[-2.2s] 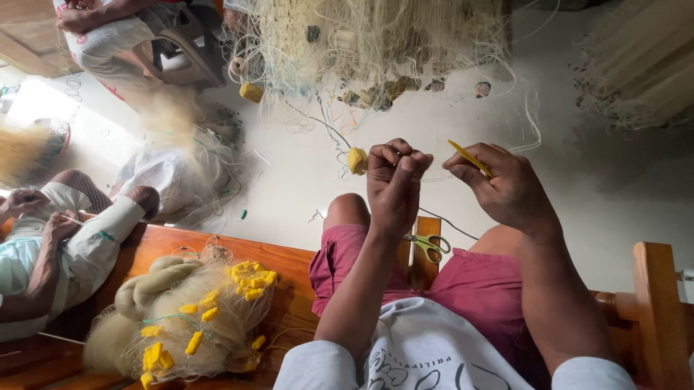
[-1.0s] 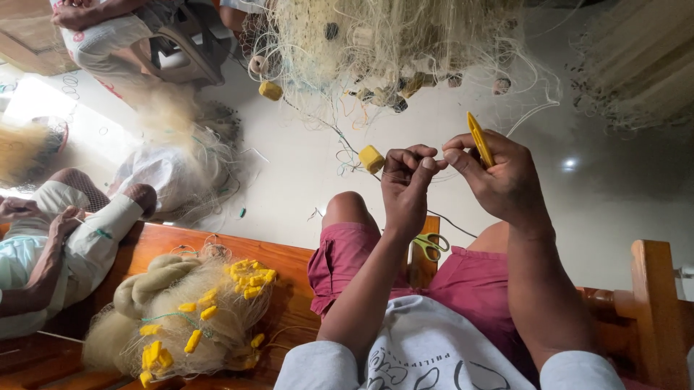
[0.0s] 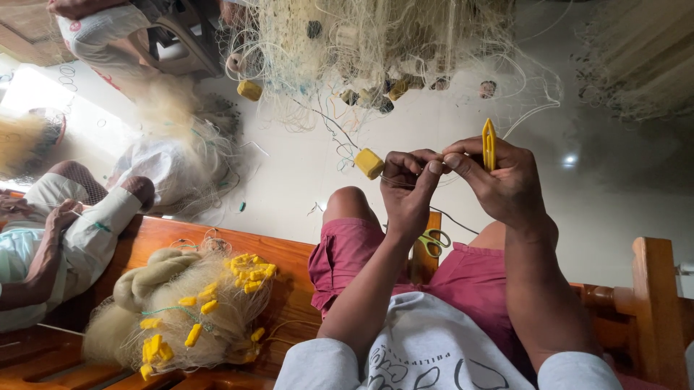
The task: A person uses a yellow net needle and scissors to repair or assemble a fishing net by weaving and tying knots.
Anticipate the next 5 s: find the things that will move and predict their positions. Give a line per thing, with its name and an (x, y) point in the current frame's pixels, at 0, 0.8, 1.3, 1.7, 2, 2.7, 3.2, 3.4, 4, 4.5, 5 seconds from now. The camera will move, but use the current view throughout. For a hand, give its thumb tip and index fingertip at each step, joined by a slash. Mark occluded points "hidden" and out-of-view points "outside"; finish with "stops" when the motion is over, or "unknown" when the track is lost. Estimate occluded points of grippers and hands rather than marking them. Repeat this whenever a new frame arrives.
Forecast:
yellow net needle: (489, 148) (510, 143) (499, 136) (451, 158) (435, 262) (480, 180) (482, 165) (490, 178) (502, 190) (485, 175) (496, 246)
yellow float on net line: (369, 164) (360, 158) (361, 152) (380, 150) (377, 151) (370, 153) (372, 155) (371, 155) (370, 157) (372, 160) (370, 163)
pale fishing net with floats: (380, 49) (377, 47) (381, 44) (386, 44) (387, 41) (382, 37) (384, 39) (387, 41) (392, 45) (391, 41) (377, 44)
left hand: (436, 163)/(419, 169) (428, 163)/(403, 171) (428, 165)/(404, 170) (451, 172)/(422, 169) (449, 160)/(422, 165) (441, 163)/(415, 168) (444, 162)/(418, 171) (444, 164)/(418, 171) (439, 165)/(414, 172) (441, 165)/(415, 176) (448, 174)/(412, 165)
right hand: (449, 155)/(447, 157) (508, 165)/(495, 128) (484, 147)/(478, 140) (448, 161)/(439, 141) (431, 271)/(420, 275) (484, 178)/(476, 171) (491, 179)/(497, 143) (484, 185)/(486, 161) (482, 193)/(473, 185) (473, 173)/(472, 197) (499, 262)/(481, 232)

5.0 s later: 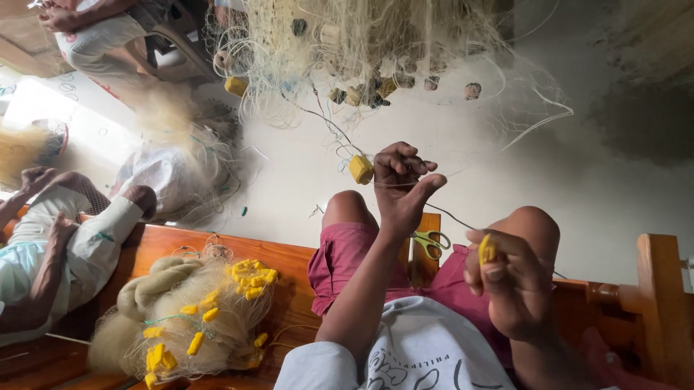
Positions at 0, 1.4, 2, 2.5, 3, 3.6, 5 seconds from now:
yellow net needle: (487, 251) (535, 204) (536, 207) (492, 221) (491, 156) (441, 190) (481, 145)
yellow float on net line: (361, 169) (378, 159) (368, 163) (358, 156) (360, 153) (381, 151) (356, 159)
pale fishing net with floats: (363, 49) (376, 45) stops
left hand: (440, 178)/(403, 169) (449, 176)/(426, 170) (437, 174)/(415, 180) (431, 150)/(405, 164) (408, 157)/(405, 165) (413, 161)/(427, 165) (405, 155)/(393, 160)
right hand: (490, 269)/(472, 237) (532, 241)/(560, 216) (501, 213)/(483, 207) (454, 215)/(442, 210) (452, 150)/(455, 140) (434, 205)/(431, 213) (496, 142)/(467, 127)

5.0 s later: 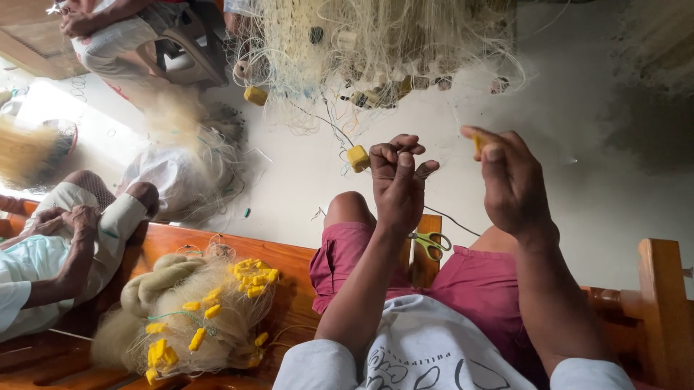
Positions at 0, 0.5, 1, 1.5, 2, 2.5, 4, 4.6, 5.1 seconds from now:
yellow net needle: (480, 145) (475, 161) (460, 124) (576, 253) (470, 164) (459, 156) (500, 264) (504, 257) (501, 171)
yellow float on net line: (358, 158) (358, 161) (376, 157) (364, 157) (358, 154) (363, 155) (346, 158) (348, 164) (346, 153)
left hand: (406, 155)/(394, 160) (409, 160)/(399, 165) (433, 159)/(420, 165) (428, 159)/(403, 165) (395, 149)/(395, 160) (408, 151)/(405, 164) (414, 153)/(391, 165) (417, 160)/(387, 172) (399, 138)/(381, 161)
right hand: (495, 142)/(467, 127) (455, 140)/(450, 142) (445, 116)/(448, 97) (585, 265)/(547, 246) (460, 153)/(453, 148) (446, 147)/(447, 125) (495, 275)/(484, 256) (505, 266)/(486, 250) (491, 168)/(468, 169)

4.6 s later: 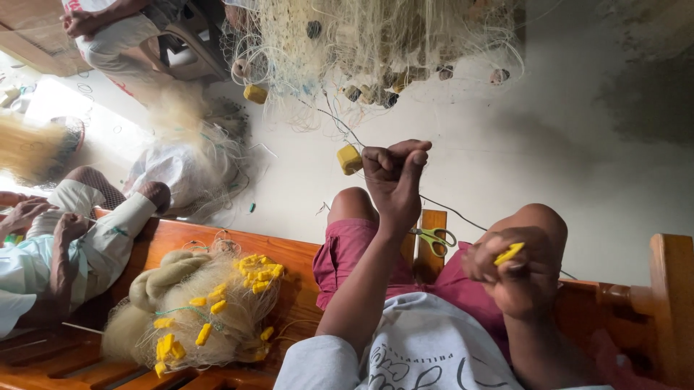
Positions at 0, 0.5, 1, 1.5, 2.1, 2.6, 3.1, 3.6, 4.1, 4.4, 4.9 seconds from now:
yellow net needle: (507, 255) (505, 166) (489, 101) (539, 137) (495, 229) (461, 297) (537, 77) (452, 121) (603, 213) (549, 244) (544, 229)
yellow float on net line: (349, 159) (347, 149) (357, 135) (377, 124) (364, 138) (366, 158) (363, 142) (384, 127) (384, 134) (380, 136) (380, 143)
pale fishing net with floats: (380, 47) (381, 43) (388, 35) (390, 33) (381, 40) (378, 43) (379, 38) (382, 30) (383, 33) (383, 39) (381, 38)
left hand: (419, 155)/(388, 168) (400, 133)/(382, 156) (406, 121)/(390, 145) (440, 122)/(416, 144) (439, 132)/(402, 153) (442, 148)/(409, 160) (405, 132)/(405, 158) (433, 132)/(418, 150) (436, 135)/(419, 161) (436, 140)/(412, 166) (443, 145)/(419, 172)
right hand: (508, 264)/(489, 248) (495, 163)/(471, 164) (444, 113)/(442, 108) (532, 128)/(518, 128) (488, 241)/(472, 232) (491, 305)/(455, 294) (465, 96)/(467, 106) (439, 142)/(438, 105) (632, 226)/(611, 199) (559, 255)/(536, 236) (555, 234)/(528, 214)

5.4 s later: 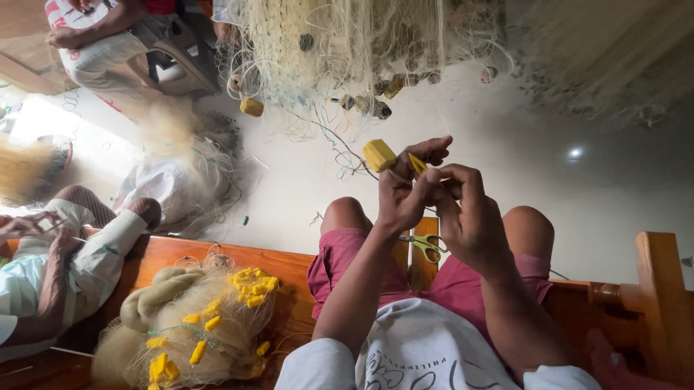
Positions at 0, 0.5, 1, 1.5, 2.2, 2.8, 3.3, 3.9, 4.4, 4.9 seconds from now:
yellow net needle: (432, 179) (405, 188) (396, 191) (404, 194) (421, 199) (417, 199) (429, 202) (433, 203) (413, 200) (409, 187)
green-handled scissors: (420, 243) (420, 243) (418, 243) (440, 219) (512, 183) (473, 179) (470, 176) (477, 177) (503, 176) (417, 237)
yellow float on net line: (378, 155) (342, 145) (333, 149) (341, 157) (351, 160) (346, 158) (357, 163) (363, 167) (344, 158) (336, 155)
pale fishing net with floats: (369, 52) (373, 44) (379, 43) (376, 36) (370, 35) (368, 38) (376, 39) (378, 43) (372, 42) (365, 44)
left hand: (439, 170)/(443, 163) (376, 147)/(386, 147) (363, 152)/(371, 155) (371, 159)/(380, 158) (385, 161)/(398, 146) (382, 162)/(397, 154) (401, 165)/(419, 151) (412, 169)/(426, 155) (377, 160)/(391, 151) (370, 153)/(382, 143)
right hand: (441, 188)/(437, 174) (446, 222)/(442, 204) (430, 254)/(424, 241) (431, 234)/(441, 223) (490, 186)/(517, 158) (467, 185)/(478, 157) (471, 181)/(475, 154) (476, 182)/(481, 155) (485, 183)/(510, 155) (431, 246)/(419, 233)

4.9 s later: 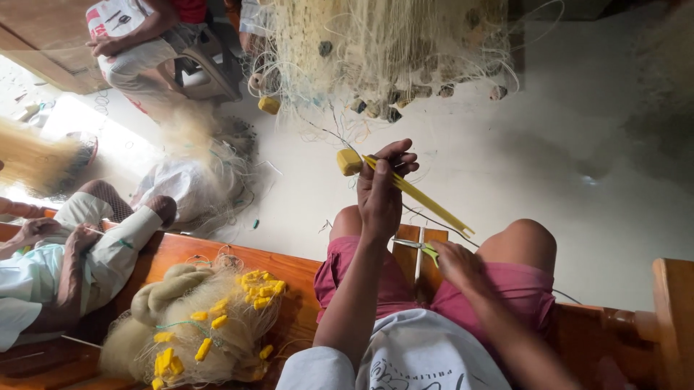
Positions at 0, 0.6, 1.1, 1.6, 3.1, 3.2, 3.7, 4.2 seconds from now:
yellow net needle: (419, 196) (448, 187) (529, 187) (601, 190) (541, 191) (586, 191) outside (680, 197)
yellow float on net line: (348, 161) (383, 164) (407, 172) (455, 157) (447, 163) (480, 166) (630, 162) (597, 112)
pale fishing net with floats: (382, 56) (379, 57) (385, 60) (404, 56) (396, 63) (397, 62) (390, 57) (384, 58)
pink and black float: hidden hidden hidden hidden (421, 147) (421, 147) (373, 169) (337, 186)
left hand: (382, 161)/(394, 152) (430, 164)/(435, 141) (449, 167)/(466, 171) (523, 170)/(531, 163) (496, 198)/(508, 196) (520, 207)/(532, 200) (393, 115)/(394, 109) (359, 178)/(369, 167)
right hand: (440, 260)/(427, 245) (523, 190)/(521, 190) (519, 188)/(480, 192) (556, 171)/(534, 166) (543, 193)/(492, 187) (554, 192)/(519, 179) outside outside

